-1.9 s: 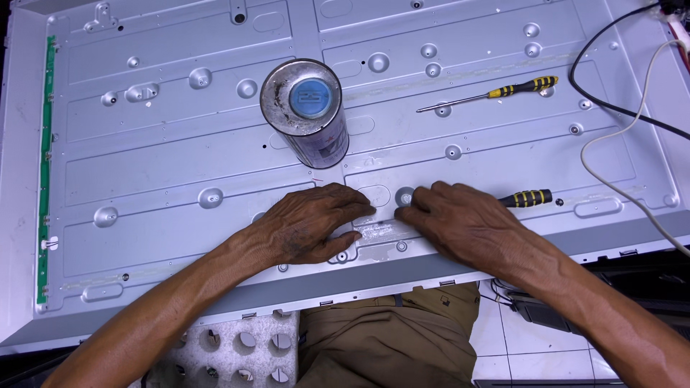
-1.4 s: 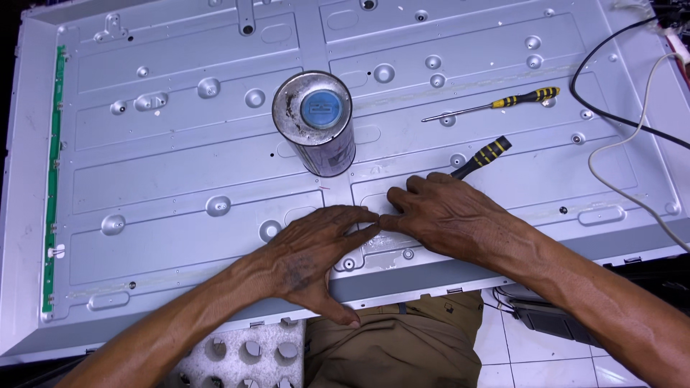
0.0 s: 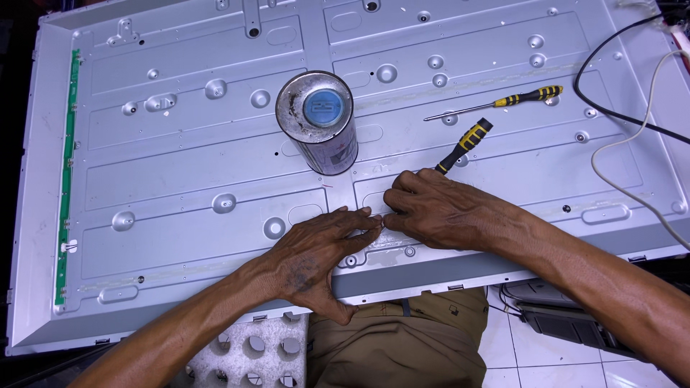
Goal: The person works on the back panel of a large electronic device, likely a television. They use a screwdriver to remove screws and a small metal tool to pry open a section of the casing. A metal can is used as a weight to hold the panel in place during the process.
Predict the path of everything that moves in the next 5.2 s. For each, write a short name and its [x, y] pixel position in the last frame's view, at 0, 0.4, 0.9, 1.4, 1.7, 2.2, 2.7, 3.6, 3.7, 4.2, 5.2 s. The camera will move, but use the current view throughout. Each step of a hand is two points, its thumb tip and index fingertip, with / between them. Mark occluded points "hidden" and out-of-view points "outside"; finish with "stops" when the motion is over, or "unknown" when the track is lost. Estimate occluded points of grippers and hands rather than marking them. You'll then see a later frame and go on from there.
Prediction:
black and yellow flat-ended screwdriver: [442, 168] [445, 169] [447, 171] [483, 186] [498, 243] [495, 254] [496, 250] [503, 248] [514, 249] [606, 172] [509, 185]
left hand: [351, 315]/[381, 230] [349, 316]/[381, 233] [348, 314]/[382, 232] [350, 316]/[380, 230] [352, 316]/[380, 228] [351, 316]/[380, 228] [350, 315]/[380, 228] [350, 316]/[380, 231] [350, 316]/[380, 231] [453, 227]/[455, 206] [462, 233]/[455, 238]
right hand: [402, 218]/[397, 221] [395, 227]/[394, 224] [407, 220]/[395, 221] [404, 227]/[411, 227] [421, 252]/[403, 245] [409, 252]/[402, 246] [403, 242]/[406, 242] [425, 254]/[410, 245] [439, 255]/[417, 242] [517, 210]/[514, 211] [627, 157]/[627, 143]

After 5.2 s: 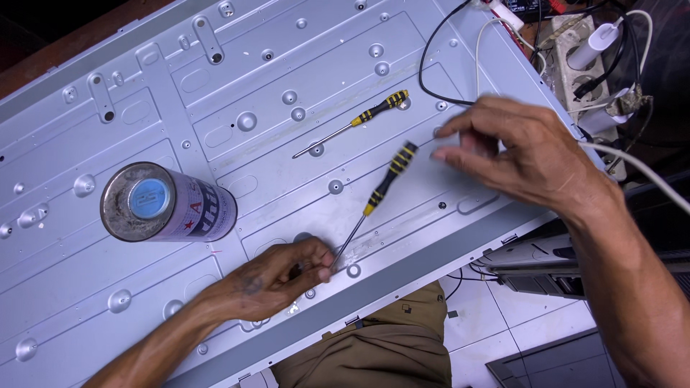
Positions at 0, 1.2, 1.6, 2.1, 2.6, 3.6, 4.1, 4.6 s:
black and yellow flat-ended screwdriver: [369, 209] [428, 134] [437, 135] [444, 136] [478, 174] [433, 120] [438, 128] [443, 130]
left hand: [332, 272]/[333, 276] [431, 193]/[427, 196] [432, 192]/[425, 196] [434, 188]/[427, 191] [435, 196]/[435, 195] [440, 212]/[427, 187] [447, 289]/[422, 179] [429, 288]/[426, 188]
right hand: [442, 164]/[440, 150] [420, 142]/[412, 157] [425, 141]/[431, 158] [435, 143]/[436, 158] [460, 176]/[455, 191] [424, 124]/[427, 157] [426, 137]/[427, 178] [429, 141]/[432, 181]

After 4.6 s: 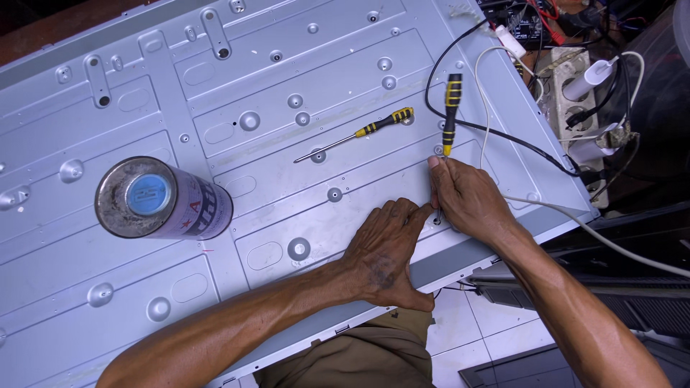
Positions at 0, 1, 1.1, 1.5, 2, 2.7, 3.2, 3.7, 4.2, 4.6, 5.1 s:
black and yellow flat-ended screwdriver: [447, 148] [450, 139] [455, 139] [455, 134] [435, 132] [464, 145] [433, 200] [430, 198] [435, 198] [436, 213] [412, 184]
left hand: [425, 301]/[427, 202] [434, 296]/[428, 205] [438, 298]/[428, 202] [439, 301]/[429, 197] [434, 299]/[426, 202] [434, 303]/[423, 229] [438, 301]/[426, 224] [437, 304]/[427, 222] [439, 304]/[427, 222] [439, 303]/[429, 227] [424, 320]/[410, 250]
right hand: [433, 157]/[432, 196] [455, 142]/[424, 163] [462, 137]/[433, 167] [458, 133]/[443, 171] [439, 133]/[430, 174] [463, 158]/[460, 195] [433, 201]/[448, 222] [433, 203]/[451, 223] [438, 205]/[451, 223] [438, 220]/[454, 240] [416, 189]/[409, 235]

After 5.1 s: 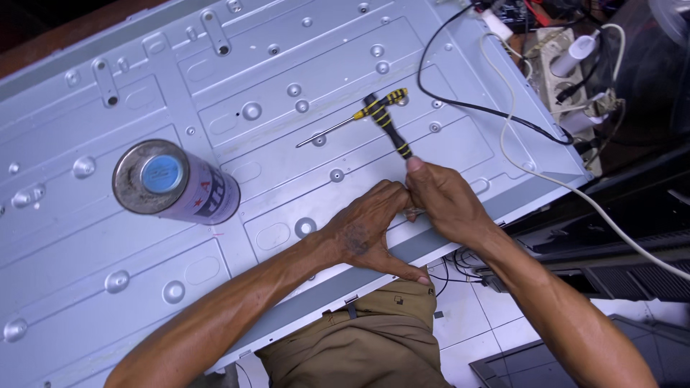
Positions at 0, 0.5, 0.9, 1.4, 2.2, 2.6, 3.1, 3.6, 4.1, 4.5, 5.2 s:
black and yellow flat-ended screwdriver: [409, 156] [382, 145] [314, 175] [320, 146] [296, 135] [321, 121] [292, 117] [324, 96] [347, 63] [311, 54] [390, 51]
strip of clear adhesive tape: [411, 214] [387, 216] [341, 236] [339, 223] [310, 238] [311, 232] [282, 253] [317, 224] [314, 215] [309, 216] [302, 184]
left hand: [427, 283]/[411, 218] [382, 224]/[378, 221] [353, 249]/[343, 254] [331, 226]/[322, 246] [288, 267]/[291, 270] [272, 262]/[287, 267] [274, 257]/[320, 232] [284, 255]/[268, 275] [256, 268]/[287, 252] [259, 271]/[287, 277] [183, 272]/[228, 267]
right hand: [413, 159]/[410, 206] [386, 151]/[389, 200] [325, 176]/[341, 228] [331, 143]/[343, 190] [299, 140]/[329, 192] [328, 121]/[347, 176] [296, 121]/[319, 183] [330, 94]/[349, 153] [349, 69]/[369, 126] [303, 65]/[348, 112] [393, 59]/[396, 101]

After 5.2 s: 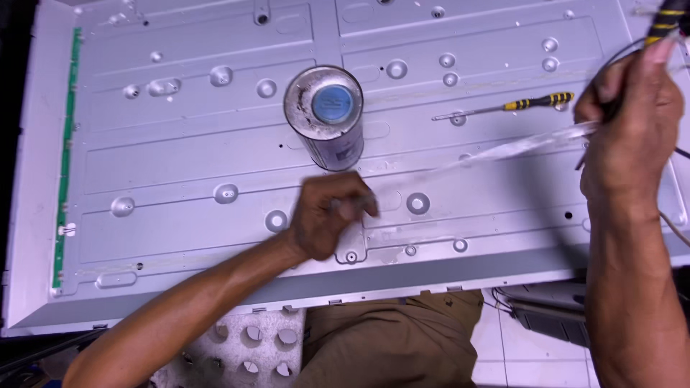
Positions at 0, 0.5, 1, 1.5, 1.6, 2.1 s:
black and yellow flat-ended screwdriver: [653, 40] [600, 84] [489, 181] [647, 250] [638, 283] [506, 150]
strip of clear adhesive tape: [491, 155] [428, 301] [490, 250] [620, 290] [604, 331] hidden
left hand: [355, 205]/[370, 214] [427, 281]/[415, 275] [485, 230]/[518, 229] [507, 288]/[531, 273] [515, 293]/[540, 282] [457, 249]/[475, 233]
right hand: [665, 49]/[613, 99] [588, 97]/[553, 121] [492, 197]/[472, 227] [640, 275]/[622, 308] [643, 300]/[642, 327] [506, 168]/[504, 172]

